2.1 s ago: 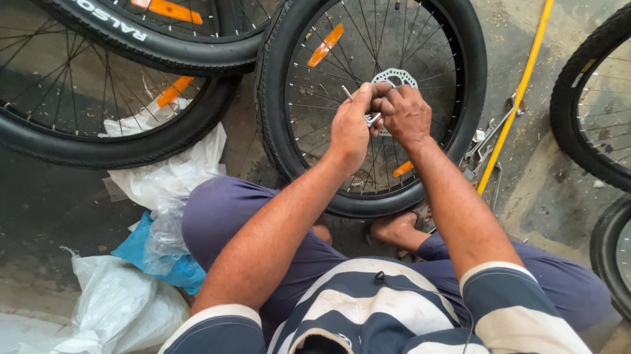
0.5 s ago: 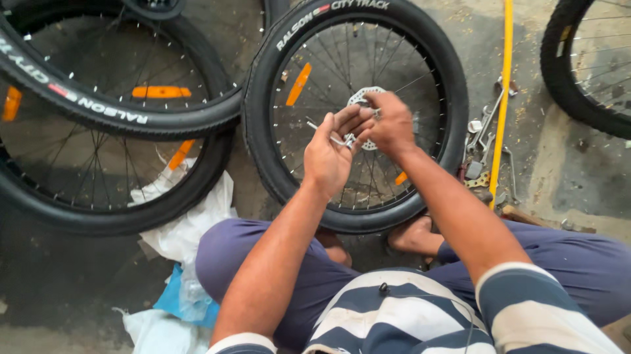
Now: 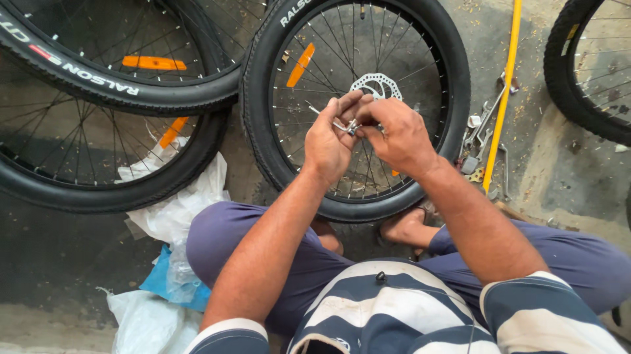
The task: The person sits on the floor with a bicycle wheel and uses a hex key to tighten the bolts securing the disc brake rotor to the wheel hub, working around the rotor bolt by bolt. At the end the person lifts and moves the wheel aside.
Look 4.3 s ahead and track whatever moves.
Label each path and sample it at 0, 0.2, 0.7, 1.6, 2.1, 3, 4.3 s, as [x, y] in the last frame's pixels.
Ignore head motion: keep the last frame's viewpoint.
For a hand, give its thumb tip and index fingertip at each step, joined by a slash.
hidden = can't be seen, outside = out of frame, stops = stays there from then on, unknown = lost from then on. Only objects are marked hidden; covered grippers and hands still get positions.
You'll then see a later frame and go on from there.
silver L-shaped hex key: [332, 121] [332, 117] [327, 104] [327, 90] [323, 86] [330, 83] [323, 76]
bunch of small silver rotor bolts: [352, 127] [353, 124] [344, 112] [346, 97] [342, 93] [347, 91] [342, 85]
left hand: [330, 101]/[359, 95] [331, 95]/[362, 90] [326, 82]/[353, 78] [325, 63]/[359, 59] [321, 60]/[356, 56] [328, 59]/[361, 54] [321, 52]/[350, 44]
right hand: [362, 130]/[361, 117] [377, 115]/[378, 100] [381, 86]/[381, 77] [379, 70]/[380, 74] [376, 72]/[380, 76] [375, 72]/[379, 71] [377, 53]/[377, 42]

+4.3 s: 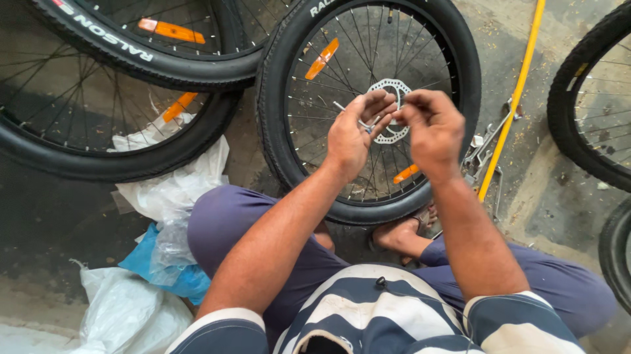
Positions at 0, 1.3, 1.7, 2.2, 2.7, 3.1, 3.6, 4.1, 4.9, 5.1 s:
silver L-shaped hex key: [353, 117] [353, 126] [355, 128] [357, 137] stops
bunch of small silver rotor bolts: [369, 128] [366, 137] [368, 139] [372, 148] [375, 146] hidden hidden hidden hidden hidden
left hand: [356, 98]/[381, 94] [357, 106]/[382, 105] [358, 109]/[382, 107] [360, 119]/[384, 117] [363, 118]/[388, 113] [365, 123]/[388, 118] [358, 116]/[382, 116] stops
right hand: [405, 109]/[407, 101] [401, 120]/[403, 117] [402, 122]/[403, 124] [404, 130]/[406, 131] [406, 129]/[409, 123] [381, 160]/[377, 151] [422, 118]/[425, 111] [404, 119]/[408, 112] [404, 118]/[402, 116] [401, 120]/[404, 119]

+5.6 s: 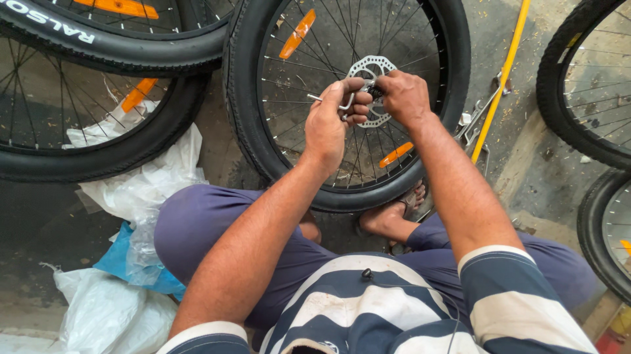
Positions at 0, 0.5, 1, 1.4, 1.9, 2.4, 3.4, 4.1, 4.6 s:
silver L-shaped hex key: [333, 104] [333, 106] [335, 106] [336, 107] [337, 108] [338, 108] [340, 111] [351, 107] [336, 95]
left hand: [334, 83]/[360, 83] [334, 85]/[360, 83] [336, 86]/[361, 85] [338, 88]/[363, 87] [338, 88]/[362, 88] [337, 89]/[363, 88] [339, 90]/[366, 89] [354, 90]/[377, 80] [335, 77]/[358, 70]
right hand: [385, 88]/[380, 85] [384, 86]/[382, 85] [382, 88]/[379, 85] [384, 88]/[385, 89] [387, 92]/[383, 90] [389, 93]/[389, 92] [388, 95]/[388, 93] [367, 122]/[364, 113] [377, 108]/[375, 104]

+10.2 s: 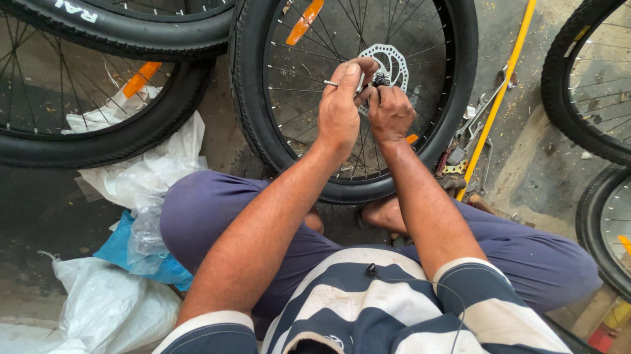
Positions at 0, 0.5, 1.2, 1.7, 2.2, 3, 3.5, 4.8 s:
silver L-shaped hex key: [346, 86] [345, 88] [344, 84] [370, 86] [391, 88] [393, 91] [389, 89] [390, 95]
left hand: [349, 68]/[372, 63] [348, 70]/[370, 65] [347, 65]/[371, 64] [379, 65]/[408, 68] [365, 104]/[352, 77] [382, 90]/[374, 79] [381, 91]/[374, 78] [388, 86]/[377, 75]
right hand: [373, 89]/[378, 93] [372, 88]/[379, 97] [379, 73]/[387, 73] [400, 93]/[396, 82] [402, 90]/[403, 86] [403, 95]/[398, 92] [406, 96]/[398, 92] [389, 96]/[405, 97]

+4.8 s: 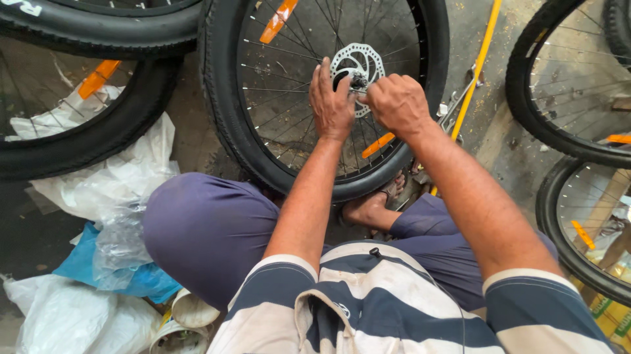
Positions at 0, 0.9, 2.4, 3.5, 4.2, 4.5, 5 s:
left hand: [361, 85]/[349, 74] [366, 95]/[370, 85] [362, 100]/[328, 61] [363, 97]/[330, 62] [365, 96]/[330, 62] [365, 97]/[330, 60] [369, 93]/[331, 59]
right hand: [362, 95]/[378, 95] [377, 96]/[386, 97] [363, 81]/[370, 100] [366, 103]/[387, 93] [367, 78]/[373, 95] [367, 99]/[384, 103] [357, 102]/[377, 103]

